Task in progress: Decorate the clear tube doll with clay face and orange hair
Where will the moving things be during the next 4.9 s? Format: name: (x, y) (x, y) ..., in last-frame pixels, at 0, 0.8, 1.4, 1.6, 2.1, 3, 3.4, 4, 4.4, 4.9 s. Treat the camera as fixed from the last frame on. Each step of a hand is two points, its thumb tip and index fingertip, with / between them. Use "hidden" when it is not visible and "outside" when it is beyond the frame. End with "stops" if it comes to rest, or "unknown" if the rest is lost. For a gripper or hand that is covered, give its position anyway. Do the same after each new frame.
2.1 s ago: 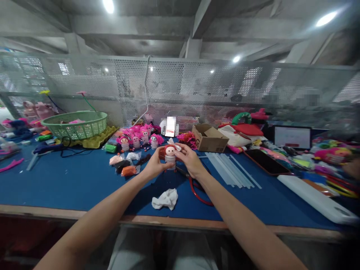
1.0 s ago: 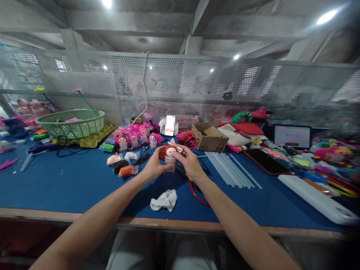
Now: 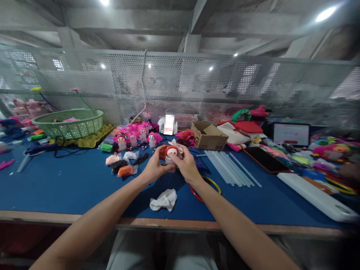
left hand: (176, 167)/(169, 148) (176, 167)/(169, 148) (175, 167)/(168, 147) (175, 166)/(167, 147) (175, 167)/(167, 147) (176, 167)/(168, 146) (176, 167)/(168, 146) (175, 163)/(168, 141) (170, 168)/(166, 149) (168, 165)/(165, 148)
right hand: (170, 153)/(174, 145) (171, 152)/(173, 145) (174, 151)/(173, 144) (173, 151)/(173, 145) (174, 151)/(174, 145) (171, 153)/(174, 146) (171, 154)/(174, 144) (171, 158)/(168, 150) (166, 165)/(166, 160) (167, 164)/(166, 157)

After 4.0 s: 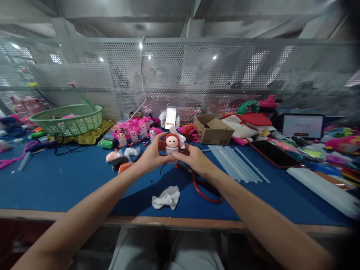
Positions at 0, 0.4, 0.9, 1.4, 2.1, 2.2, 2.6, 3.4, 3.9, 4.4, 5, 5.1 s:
tube doll with clay face and orange hair: (172, 146) (168, 154) stops
left hand: (177, 159)/(170, 136) (171, 164)/(167, 145) (170, 161)/(166, 144) (160, 165)/(161, 156) (159, 169)/(163, 170) (165, 165)/(168, 165) (171, 167)/(171, 165) (169, 167)/(170, 168) stops
right hand: (173, 154)/(169, 146) (168, 162)/(167, 156) (168, 160)/(168, 153) (175, 161)/(175, 157) (172, 166)/(169, 169) (172, 165)/(170, 169) stops

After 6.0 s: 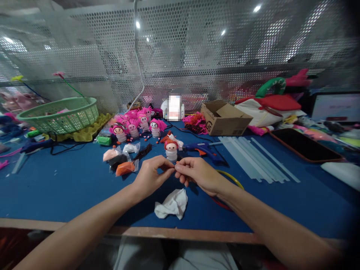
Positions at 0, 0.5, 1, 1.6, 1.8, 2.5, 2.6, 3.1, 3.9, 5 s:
left hand: (173, 169)/(174, 170) (173, 169)/(174, 170) (173, 169)/(174, 170) (171, 166)/(171, 167) (166, 169)/(167, 170) (159, 175)/(161, 177) (161, 174)/(162, 175) (175, 171)/(173, 170) (174, 171)/(174, 170) (172, 169)/(172, 171)

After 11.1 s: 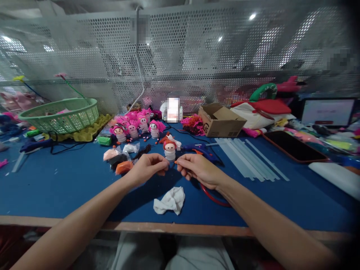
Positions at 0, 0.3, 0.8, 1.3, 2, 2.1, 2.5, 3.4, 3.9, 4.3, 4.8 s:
plastic packet of black clay: (118, 160) (118, 160) (118, 160) (118, 160) (118, 160) (118, 160) (118, 160) (118, 160) (119, 158) (120, 157) (118, 146)
left hand: (170, 164)/(168, 166) (160, 171)/(161, 173) (154, 177)/(161, 181) (156, 172)/(160, 175) (161, 166)/(164, 166) (162, 165)/(164, 163) (131, 156)/(132, 153) (165, 163)/(165, 161) (138, 149)/(137, 144) (125, 159)/(119, 159) (126, 149)/(121, 147)
right hand: (175, 161)/(179, 166) (178, 165)/(182, 173) (182, 177)/(182, 181) (184, 175)/(182, 180) (172, 166)/(170, 168) (167, 165)/(166, 170) (159, 160)/(162, 167) (163, 160)/(168, 166) (170, 155)/(175, 159) (170, 155)/(172, 159) (173, 150)/(177, 153)

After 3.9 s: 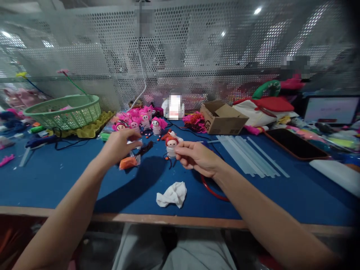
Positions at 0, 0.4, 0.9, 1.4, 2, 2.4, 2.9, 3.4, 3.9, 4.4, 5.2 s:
plastic packet of black clay: (123, 154) (124, 152) (122, 142) (161, 158) (163, 159) (162, 160) (162, 161) (161, 162) (157, 166) (154, 169) (137, 159)
left hand: (142, 145)/(140, 141) (128, 155)/(123, 154) (129, 145)/(125, 143) (164, 161)/(165, 153) (164, 164)/(166, 154) (163, 164)/(165, 155) (164, 164)/(165, 155) (164, 167)/(166, 154) (159, 170)/(165, 153) (158, 178)/(162, 155) (142, 149)/(138, 158)
right hand: (173, 150)/(178, 154) (173, 151)/(175, 155) (177, 146)/(180, 148) (172, 154)/(171, 157) (172, 157)/(172, 160) (169, 158)/(169, 161) (167, 159)/(171, 157) (171, 164)/(168, 159) (163, 162)/(165, 165) (159, 174)/(163, 171) (157, 171)/(159, 175)

